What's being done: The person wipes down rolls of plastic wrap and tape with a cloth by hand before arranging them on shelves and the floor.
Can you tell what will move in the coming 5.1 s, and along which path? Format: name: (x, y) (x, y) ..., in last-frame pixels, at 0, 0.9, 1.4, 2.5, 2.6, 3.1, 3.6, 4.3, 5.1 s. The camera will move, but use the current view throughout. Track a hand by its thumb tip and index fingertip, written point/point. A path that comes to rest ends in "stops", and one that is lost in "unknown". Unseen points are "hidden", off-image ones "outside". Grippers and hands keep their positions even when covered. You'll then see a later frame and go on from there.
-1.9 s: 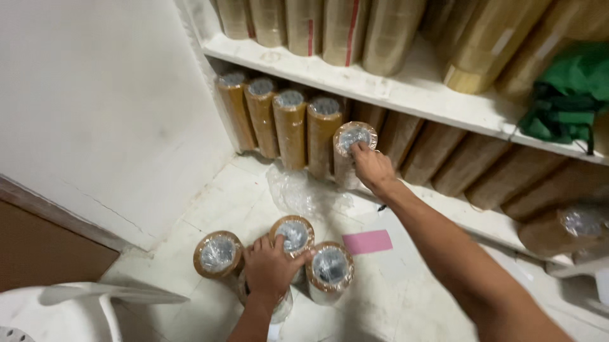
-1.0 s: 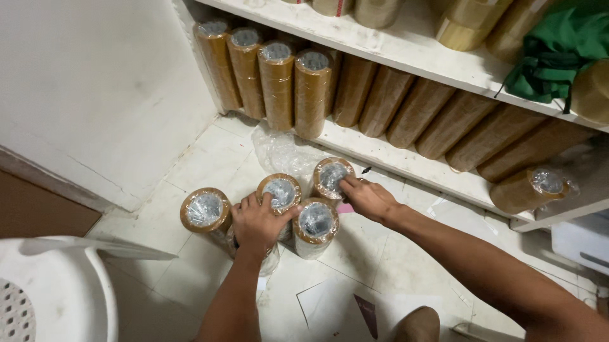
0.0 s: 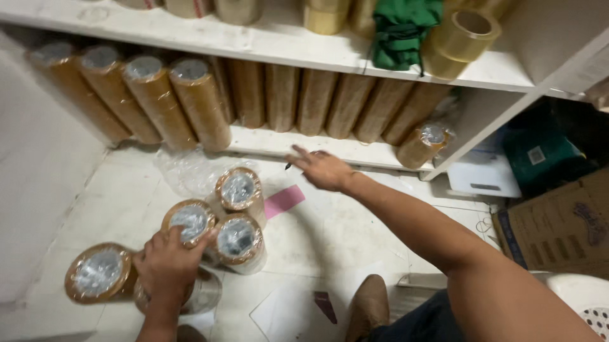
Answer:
wrapped brown tape stack: (381, 110) (375, 115) (375, 114) (373, 116) (373, 115) (378, 115) (378, 123) (298, 200) (284, 212)
right hand: (308, 181)/(286, 161) (382, 119)/(389, 120) (385, 116)/(387, 117) (386, 111)/(388, 99) (386, 112)/(387, 98) (380, 114)/(380, 111) (381, 123)/(380, 106) (306, 212)/(305, 209) (294, 231)/(286, 221)

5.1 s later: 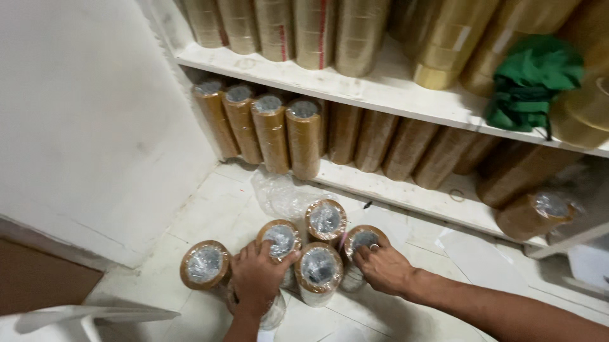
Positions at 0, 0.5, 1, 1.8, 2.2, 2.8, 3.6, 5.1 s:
wrapped brown tape stack: (304, 139) (304, 139) (303, 151) (421, 253) (403, 275) (407, 284) stops
wrapped brown tape stack: (272, 134) (272, 134) (272, 134) (272, 134) (272, 134) (272, 134) (268, 144) (242, 215)
left hand: (300, 262)/(271, 250) (301, 265)/(272, 252) (298, 264)/(271, 253) (297, 259)/(268, 245) (297, 259)/(268, 241) (274, 225)/(258, 215) (257, 226)/(251, 220) (228, 196)/(220, 196)
right hand: (367, 277)/(360, 264) (317, 172)/(319, 150) (316, 163)/(308, 157) (439, 264)/(435, 254) (415, 295)/(418, 283) (384, 258)/(383, 245) (272, 147)/(271, 142) (258, 218)/(264, 218)

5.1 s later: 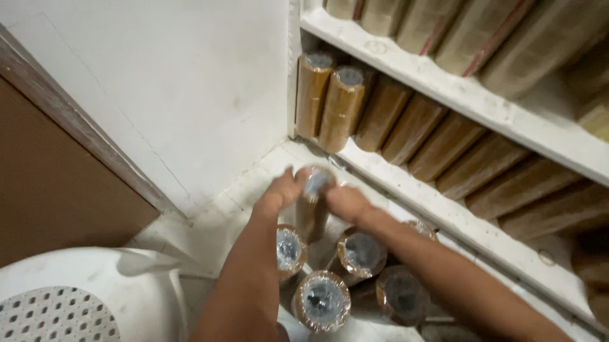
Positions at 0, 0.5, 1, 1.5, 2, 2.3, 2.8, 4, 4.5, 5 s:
wrapped brown tape stack: (313, 201) (347, 126) (296, 176) (253, 206) (254, 203) (254, 209) (257, 209) stops
wrapped brown tape stack: (341, 108) (341, 108) (341, 108) (341, 108) (341, 108) (341, 108) (341, 108) (330, 155) (321, 203) (318, 223)
crumpled clear plastic wrap: (355, 198) (355, 198) (355, 198) (355, 198) (355, 198) (303, 225) (298, 190) (271, 176) stops
left hand: (308, 179)/(295, 175) (295, 164)/(290, 181) (286, 136)/(279, 153) (248, 174)/(232, 177) (251, 178)/(240, 186) (254, 179)/(241, 191) stops
right hand: (331, 211)/(334, 213) (366, 138)/(377, 134) (309, 184)/(311, 179) (263, 216)/(264, 213) (330, 221)/(325, 214) (347, 254)/(335, 252) (311, 195)/(314, 193) (349, 171)/(353, 165) (341, 225)/(343, 214) (348, 235)/(339, 233)

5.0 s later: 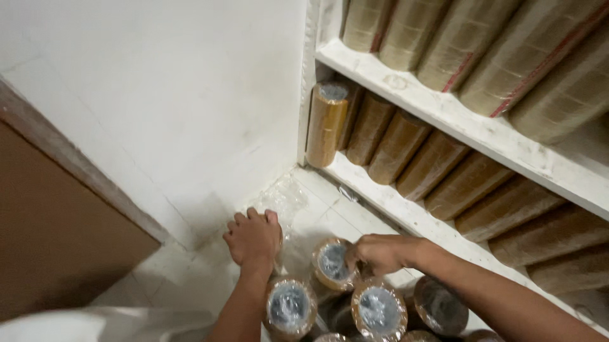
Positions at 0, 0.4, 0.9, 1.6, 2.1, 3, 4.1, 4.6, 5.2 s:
wrapped brown tape stack: (269, 247) (268, 247) (267, 249) (266, 246) (262, 242) (259, 254) stops
wrapped brown tape stack: (325, 124) (323, 123) (332, 139) (374, 237) (393, 248) stops
left hand: (267, 218)/(253, 223) (265, 219)/(252, 226) (267, 216)/(251, 226) (263, 216)/(248, 224) (258, 210)/(244, 204) outside unknown
right hand: (365, 282)/(356, 280) (332, 141)/(328, 115) (345, 155)/(347, 147) (390, 260)/(393, 254) (437, 272)/(439, 268) outside outside unknown

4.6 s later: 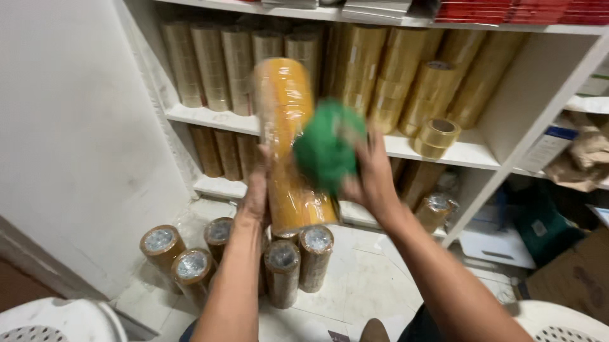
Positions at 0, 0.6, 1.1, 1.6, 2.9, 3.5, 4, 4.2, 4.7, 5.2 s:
wrapped brown tape stack: (294, 147) (319, 179) (331, 179) (287, 169) (303, 183) (331, 196) (312, 185) (330, 195) (293, 178) (260, 168)
green cloth: (330, 147) (330, 132) (343, 66) (343, 184) (344, 151) (326, 111) (332, 103) (320, 94) (329, 159) (319, 206)
left hand: (262, 143)/(306, 146) (291, 149)/(309, 153) (297, 160)/(333, 164) (261, 148)/(296, 144) (266, 159)/(300, 148) (307, 158)/(328, 162) (279, 151)/(303, 153) (299, 155)/(326, 162) (268, 151)/(295, 150) (228, 165)/(281, 152)
right hand: (338, 181)/(342, 137) (338, 152)/(346, 124) (346, 84)/(361, 68) (361, 191)/(361, 143) (343, 162)/(347, 134) (333, 129)/(345, 100) (351, 125)/(357, 105) (337, 108)/(346, 89) (344, 169)/(347, 146) (341, 205)/(339, 179)

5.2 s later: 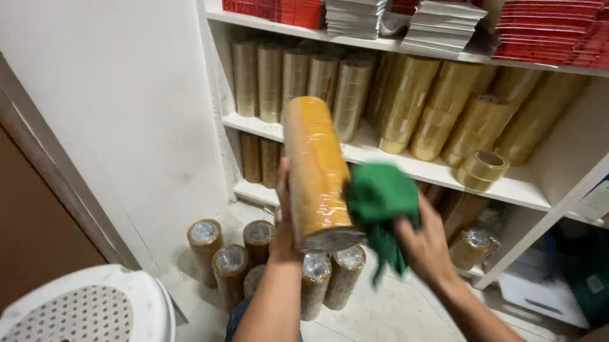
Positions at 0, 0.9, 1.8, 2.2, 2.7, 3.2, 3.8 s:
wrapped brown tape stack: (318, 174) (328, 179) (352, 188) (352, 189) (319, 165) (339, 175) (419, 207)
green cloth: (382, 207) (381, 205) (396, 177) (387, 164) (545, 270) outside outside
left hand: (289, 168)/(334, 162) (298, 159)/(342, 158) (319, 159)/(349, 165) (325, 158)/(339, 165) (297, 172)/(298, 155) (334, 179)/(314, 167) (428, 251)/(391, 194)
right hand: (388, 216)/(387, 193) (393, 225)/(389, 196) (403, 187)/(405, 170) (393, 172)/(393, 168) (560, 288)/(565, 255) outside (410, 214)/(479, 180)

